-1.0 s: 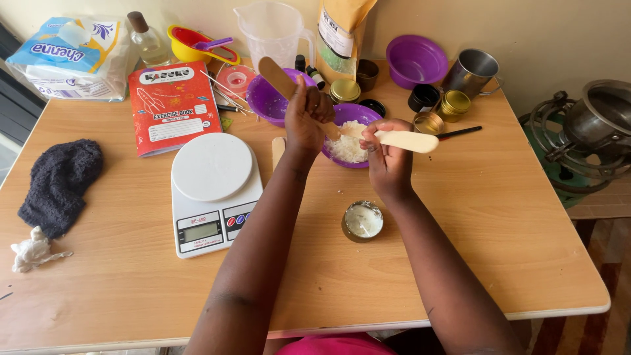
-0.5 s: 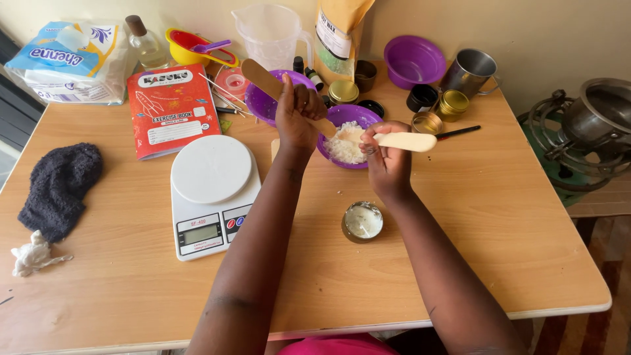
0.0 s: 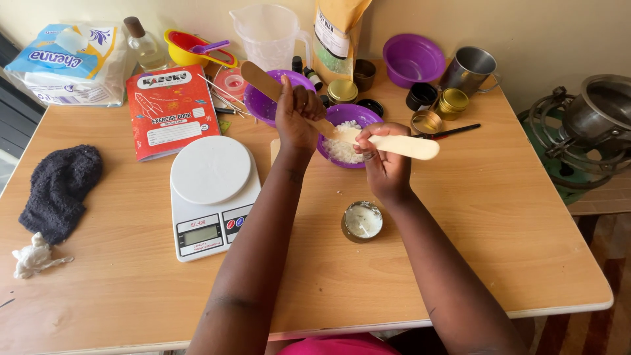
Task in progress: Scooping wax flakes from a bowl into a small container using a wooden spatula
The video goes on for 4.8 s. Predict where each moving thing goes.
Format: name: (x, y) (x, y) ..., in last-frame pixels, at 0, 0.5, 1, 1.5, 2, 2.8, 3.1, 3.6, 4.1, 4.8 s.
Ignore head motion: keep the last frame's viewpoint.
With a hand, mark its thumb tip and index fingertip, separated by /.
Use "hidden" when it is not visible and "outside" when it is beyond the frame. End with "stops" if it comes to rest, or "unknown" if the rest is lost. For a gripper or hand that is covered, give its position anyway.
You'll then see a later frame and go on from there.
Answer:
darker wooden spatula: (289, 101) (303, 78) (301, 77) (303, 73) (302, 73) (305, 74) (305, 74) (303, 73) (365, 80) (428, 146)
pale wax-coated wooden spatula: (387, 142) (406, 135) (394, 131) (398, 124) (392, 131) (388, 132) (386, 134) (378, 134) (372, 135) (372, 135)
left hand: (278, 77)/(296, 111) (308, 78)/(310, 77) (308, 77)/(312, 65) (310, 75)/(316, 64) (309, 75)/(316, 64) (306, 75)/(320, 66) (306, 73)/(320, 65) (304, 73)/(318, 64) (373, 87)/(383, 82) (360, 260)/(359, 178)
right hand: (364, 141)/(376, 133) (388, 130)/(398, 125) (375, 129)/(386, 127) (404, 115)/(396, 120) (404, 131)/(421, 119) (444, 128)/(462, 120) (444, 128)/(462, 121) (424, 131)/(432, 122) (382, 124)/(410, 98) (427, 138)/(412, 134)

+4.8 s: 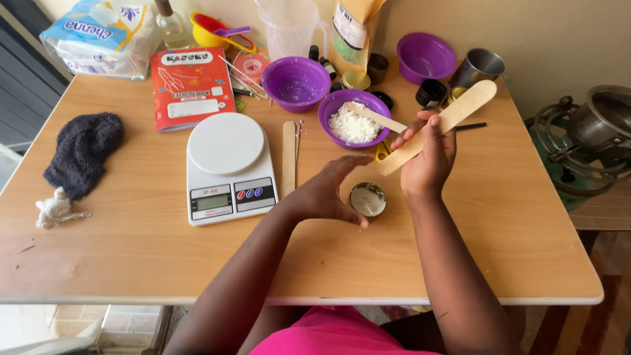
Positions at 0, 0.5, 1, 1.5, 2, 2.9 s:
darker wooden spatula: (437, 128) (409, 156) (414, 163) (427, 161) (416, 170) (406, 175)
small round metal tin of wax: (367, 201) (372, 194) (369, 184) stops
left hand: (365, 231)/(369, 157) (377, 221)/(372, 169) (380, 207)/(363, 170) (375, 214)/(366, 155) (377, 206)/(361, 172) (375, 208)/(371, 170)
right hand: (436, 120)/(422, 117) (414, 133)/(402, 156) (425, 139)/(409, 168) (445, 136)/(426, 168) (418, 146)/(405, 173) (404, 155)/(398, 180)

